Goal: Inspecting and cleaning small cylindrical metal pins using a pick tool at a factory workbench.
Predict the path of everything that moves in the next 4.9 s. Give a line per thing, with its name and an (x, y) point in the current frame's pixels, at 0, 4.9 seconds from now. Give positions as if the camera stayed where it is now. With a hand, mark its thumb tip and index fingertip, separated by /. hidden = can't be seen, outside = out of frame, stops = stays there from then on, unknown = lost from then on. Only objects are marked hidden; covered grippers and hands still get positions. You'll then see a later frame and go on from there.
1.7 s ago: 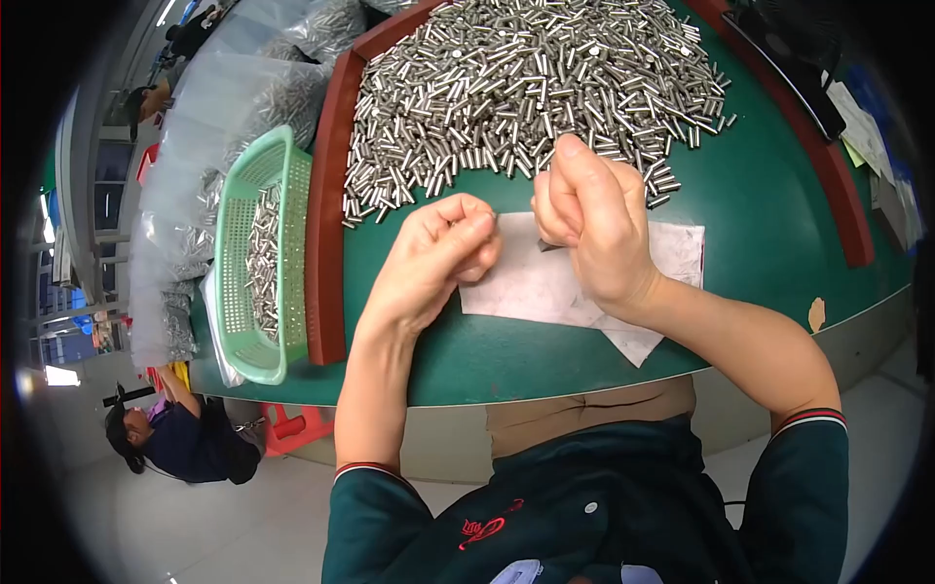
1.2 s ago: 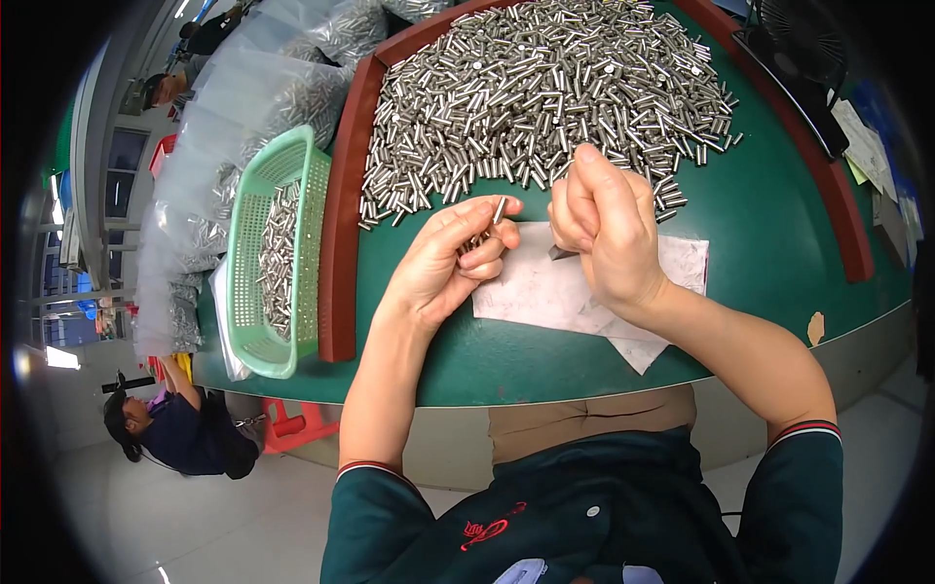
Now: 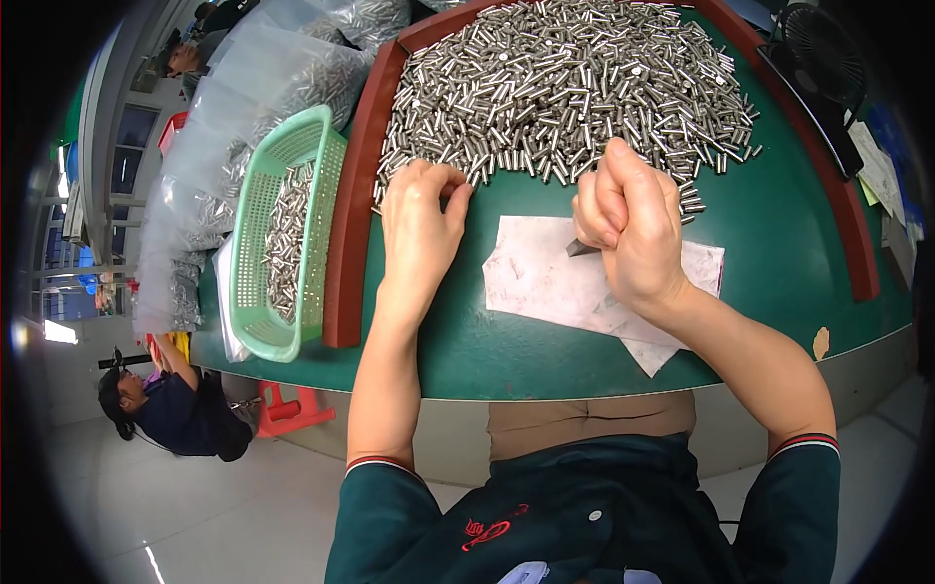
left hand: (457, 188)/(452, 187) (481, 185)/(490, 187)

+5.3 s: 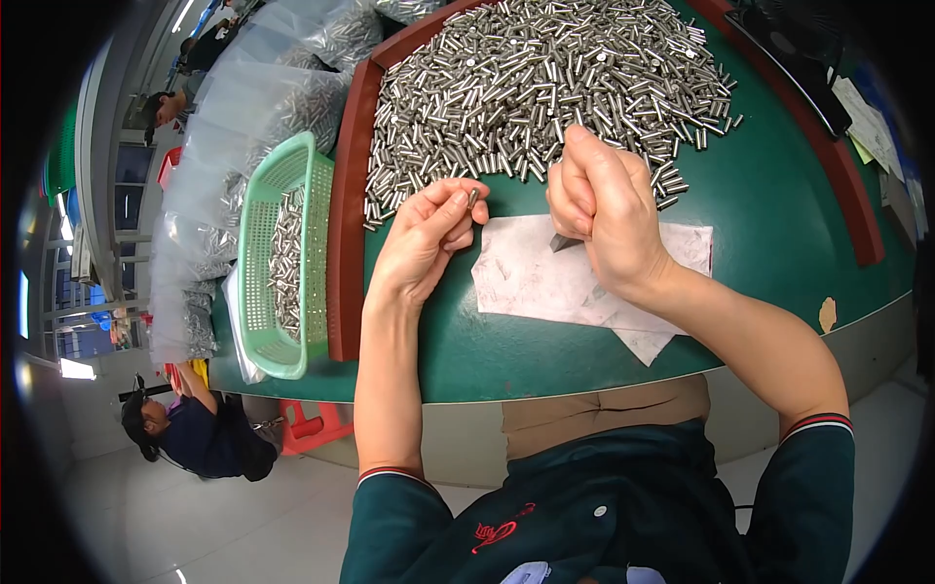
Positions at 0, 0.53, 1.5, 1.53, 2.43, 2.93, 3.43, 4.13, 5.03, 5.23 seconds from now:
metal pick tool: hidden (568, 234) (579, 227) (579, 227) (575, 230) (574, 234) (573, 238) (576, 226) (579, 245) (573, 261)
handful of metal pins: (472, 199) (536, 246) (546, 243) (546, 243) (546, 244) (545, 242) (480, 223) (481, 230) (477, 222) (483, 220)
left hand: (462, 191)/(480, 192) (541, 255)/(523, 250) (540, 253)/(531, 248) (540, 253)/(531, 248) (540, 255)/(532, 251) (542, 250)/(533, 249) (518, 216)/(513, 221) (485, 191)/(502, 203) (474, 179)/(493, 202) (481, 178)/(497, 203)

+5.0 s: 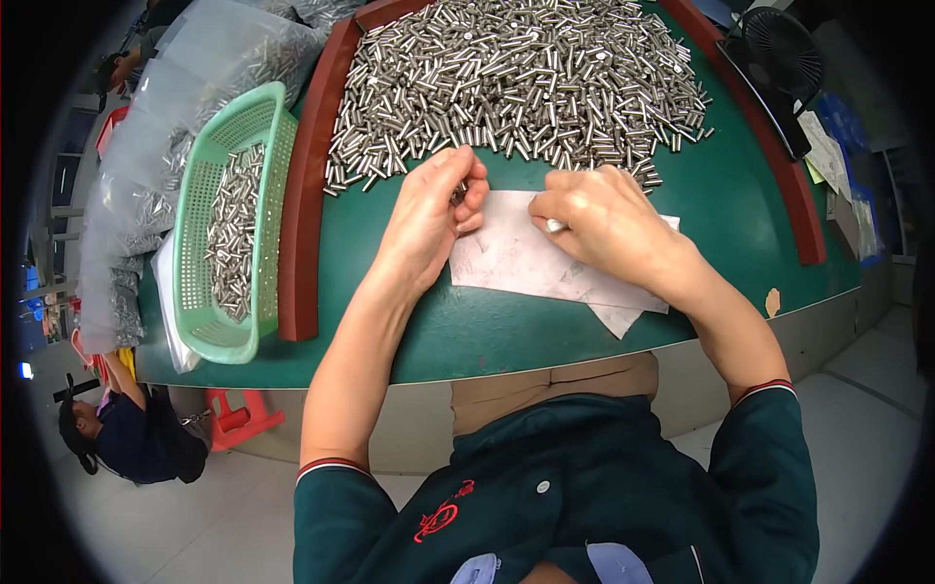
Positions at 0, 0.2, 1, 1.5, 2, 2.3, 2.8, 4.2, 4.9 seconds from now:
metal pick tool: (557, 225) (549, 240) (749, 419) (689, 239) (647, 225) (604, 214) (598, 210) stops
stained white cloth: (561, 253) (561, 253) (561, 253) (585, 254) (592, 257) stops
handful of metal pins: (459, 193) (465, 191) hidden hidden hidden (484, 208) (499, 202) (507, 198) (478, 191)
left hand: (462, 149)/(478, 175) (470, 149)/(482, 176) (490, 152)/(496, 186) (598, 202)/(600, 191) (541, 198)/(529, 188) (522, 219)/(508, 211) (535, 206)/(529, 206) (531, 194)/(537, 199) (464, 153)/(492, 170)
right hand: (559, 223)/(551, 216) (553, 228)/(557, 223) (743, 408)/(744, 412) (664, 235)/(681, 237) (683, 82)/(655, 144) (616, 123)/(618, 192) (607, 118)/(615, 183) (609, 112)/(614, 173) (610, 109)/(622, 174)

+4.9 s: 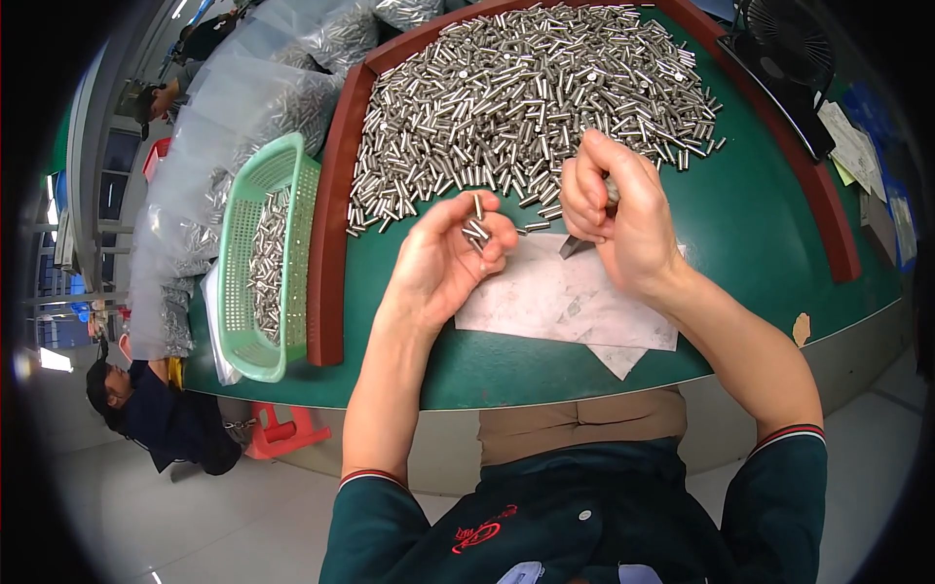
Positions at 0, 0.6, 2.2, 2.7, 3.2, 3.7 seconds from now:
handful of metal pins: (475, 231) (469, 234) (464, 220) (473, 214) (484, 207) (483, 215)
left hand: (459, 194)/(487, 209) (510, 228)/(501, 226) (503, 209)/(503, 219) (462, 209)/(450, 195) (474, 197)/(479, 199) (479, 196)/(498, 196)

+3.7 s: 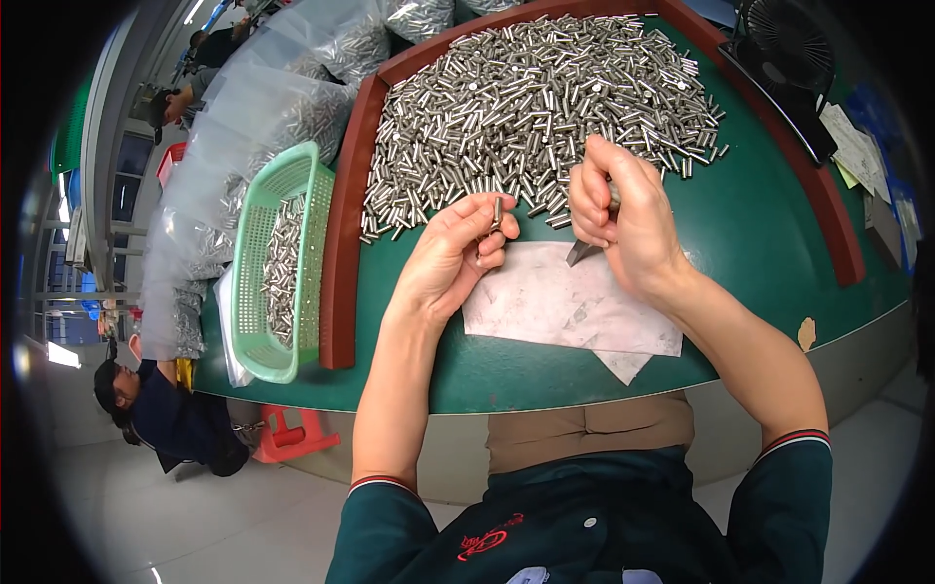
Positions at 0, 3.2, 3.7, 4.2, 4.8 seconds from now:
handful of metal pins: (492, 223) (484, 215) (484, 211) (457, 217) (467, 216)
left hand: (488, 205)/(507, 205) (475, 199)/(492, 207) (480, 196)/(501, 202) (423, 172)/(468, 199) (521, 209)/(508, 203)

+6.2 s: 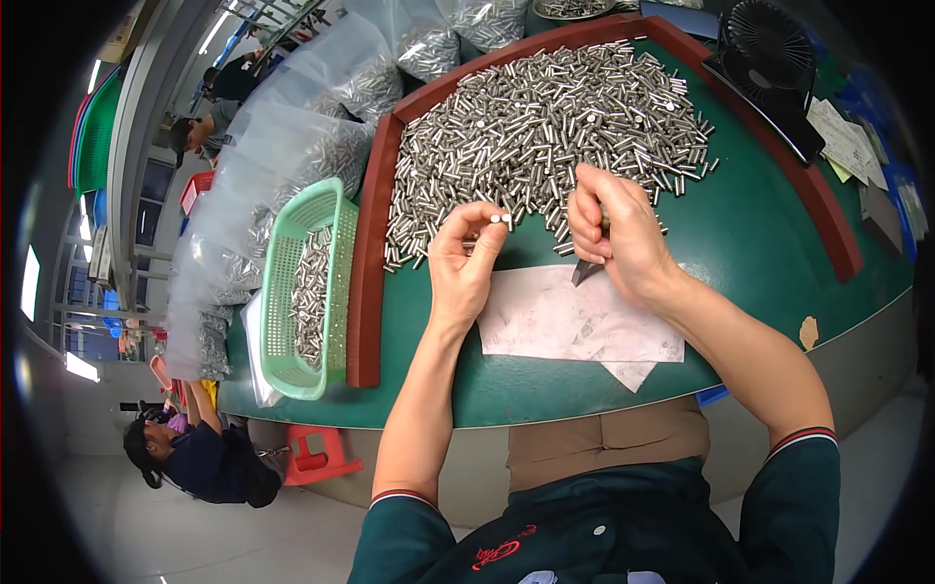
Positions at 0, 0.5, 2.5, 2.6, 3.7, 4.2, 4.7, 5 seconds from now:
left hand: (498, 226)/(497, 219) (492, 223)/(493, 221) (335, 225)/(337, 222) (312, 234)/(310, 231) (550, 260)/(541, 247) (515, 246)/(515, 239) (510, 231)/(521, 229) (509, 236)/(522, 233)

